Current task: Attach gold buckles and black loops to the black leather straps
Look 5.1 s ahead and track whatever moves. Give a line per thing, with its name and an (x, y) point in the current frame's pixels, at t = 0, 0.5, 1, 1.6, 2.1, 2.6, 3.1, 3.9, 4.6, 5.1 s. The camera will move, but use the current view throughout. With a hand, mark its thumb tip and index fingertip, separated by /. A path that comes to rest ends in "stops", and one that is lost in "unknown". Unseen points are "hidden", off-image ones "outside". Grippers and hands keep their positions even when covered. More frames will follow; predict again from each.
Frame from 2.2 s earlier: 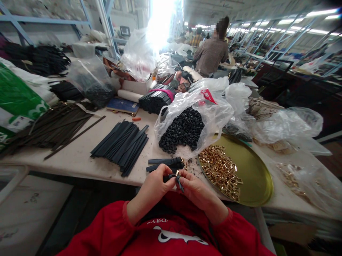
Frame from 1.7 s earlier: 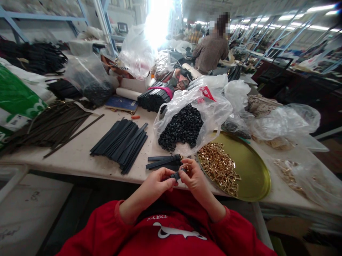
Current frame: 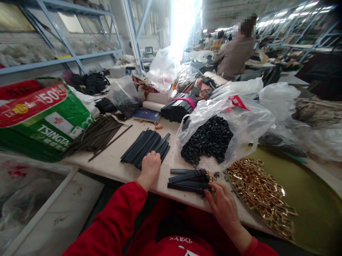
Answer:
black leather strap: hidden (177, 182) (184, 199) (189, 178) (192, 177) (197, 184) (198, 186) (202, 198) (201, 191) (204, 187)
small black loop: hidden hidden hidden hidden (204, 173) (204, 180) (200, 184) (203, 198) hidden hidden
left hand: (159, 160)/(158, 159) (173, 181)/(175, 180) (196, 181)/(197, 179) (193, 174)/(197, 178) (195, 179)/(194, 185) (197, 188)/(196, 195) (198, 188)/(196, 197) (202, 199)/(202, 209) (198, 194)/(200, 186) (200, 193)/(204, 182)
right hand: (206, 191)/(208, 185) (214, 188)/(213, 178) (211, 156)/(208, 155) (215, 154)/(213, 155) (206, 173)/(204, 169) (206, 184)/(206, 183) (205, 186)/(204, 184) (206, 199)/(203, 194) (204, 196)/(203, 193) (210, 186)/(206, 184)

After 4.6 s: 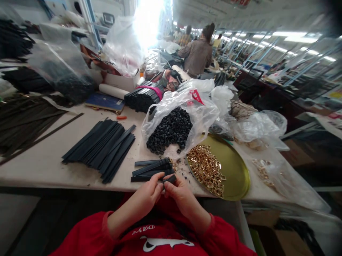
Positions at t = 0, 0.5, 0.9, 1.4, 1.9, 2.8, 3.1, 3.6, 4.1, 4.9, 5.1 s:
black leather strap: (165, 180) (167, 176) (166, 171) (172, 171) (164, 181) (166, 177) (167, 182) (168, 182) (165, 183) (166, 180) (158, 179)
gold buckle: hidden hidden hidden (179, 167) (170, 176) (164, 178) (165, 181) (164, 183) (163, 184) (161, 179) (159, 178)
left hand: (162, 183)/(164, 175) (164, 182)/(168, 171) (167, 173)/(167, 175) (171, 174)/(170, 181) (169, 181)/(171, 185) (167, 184)/(167, 191) (166, 185)/(166, 194) (167, 187)/(166, 195) (164, 187)/(162, 195) (166, 185)/(159, 192) (164, 183)/(161, 177)
right hand: (166, 184)/(167, 181) (172, 174)/(169, 173) (194, 152)/(194, 152) (180, 165)/(183, 168) (173, 176)/(171, 174) (170, 178)/(171, 184) (173, 179)/(172, 185) (171, 179)/(173, 184) (166, 184)/(170, 183) (164, 183)/(166, 182) (167, 176)/(164, 180)

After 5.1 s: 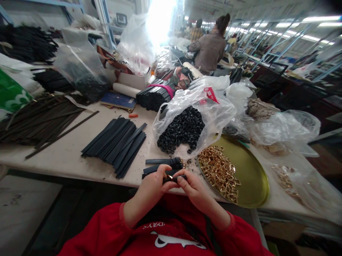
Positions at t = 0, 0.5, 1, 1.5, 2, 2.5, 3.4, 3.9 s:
black leather strap: (169, 178) (168, 171) (172, 173) (173, 179) (173, 179) (175, 182) (176, 195) (178, 201)
small black loop: hidden (188, 151) (182, 166) (178, 178) hidden hidden hidden hidden
left hand: (175, 182)/(171, 176) (172, 169)/(170, 174) (174, 175)/(174, 178) (174, 183)/(178, 177) (173, 180)/(171, 172) (177, 184)/(175, 184) (178, 197)/(179, 194) (181, 205)/(175, 215)
right hand: (179, 176)/(175, 180) (189, 152)/(188, 151) (181, 170)/(186, 171) (179, 175)/(179, 175) (179, 177)/(173, 176) (181, 178)/(182, 183) (181, 191)/(181, 192) (182, 193)/(181, 195)

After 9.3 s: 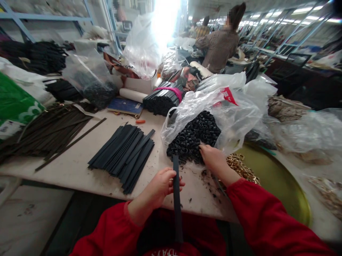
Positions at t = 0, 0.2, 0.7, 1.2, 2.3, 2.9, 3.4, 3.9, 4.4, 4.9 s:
black leather strap: (177, 197) (167, 202) (174, 198) (186, 196) (198, 196) (198, 202) (189, 196) (193, 205) (197, 216) (201, 211)
gold buckle: hidden hidden hidden hidden hidden hidden (200, 200) (207, 204) (201, 212) (199, 207)
small black loop: hidden hidden (193, 162) (194, 187) hidden hidden hidden hidden hidden hidden
left hand: (177, 175)/(177, 175) (175, 181)/(178, 175) (181, 186)/(183, 188) (185, 196)/(187, 205) (198, 199)/(198, 205) (207, 207)/(204, 202) (202, 204)/(197, 201) (194, 207)/(193, 215) (200, 219)/(199, 227) (198, 219)/(198, 223)
right hand: (200, 151)/(199, 148) (205, 150)/(203, 148) (195, 165)/(194, 162) (196, 188)/(196, 185) (229, 181)/(229, 183) (206, 198)/(204, 200) (203, 207)/(200, 201) (211, 201)/(205, 194) (208, 209)/(198, 198) (202, 212)/(200, 204)

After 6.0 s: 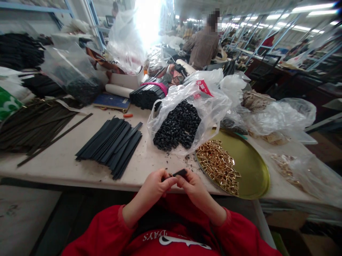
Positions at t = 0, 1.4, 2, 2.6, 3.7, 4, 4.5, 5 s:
black leather strap: (176, 175) (167, 176) (169, 183) (174, 180) (174, 182) (162, 171) stops
black leather strap: hidden hidden hidden hidden hidden hidden (143, 140) (153, 179)
gold buckle: (172, 176) (168, 177) (175, 182) (185, 172) (185, 178) hidden hidden hidden
left hand: (177, 178)/(170, 183) (168, 180)/(169, 169) (172, 184)/(166, 181) (176, 186)/(176, 185) (175, 184)/(175, 194) (137, 149)/(134, 148) (140, 146)/(142, 138) (159, 170)/(163, 171)
right hand: (176, 177)/(178, 182) (169, 179)/(171, 178) (175, 185)/(171, 186) (179, 172)/(184, 171) (178, 176)/(173, 177) (176, 163)/(176, 158) (173, 149)/(171, 148) (171, 154)/(173, 151)

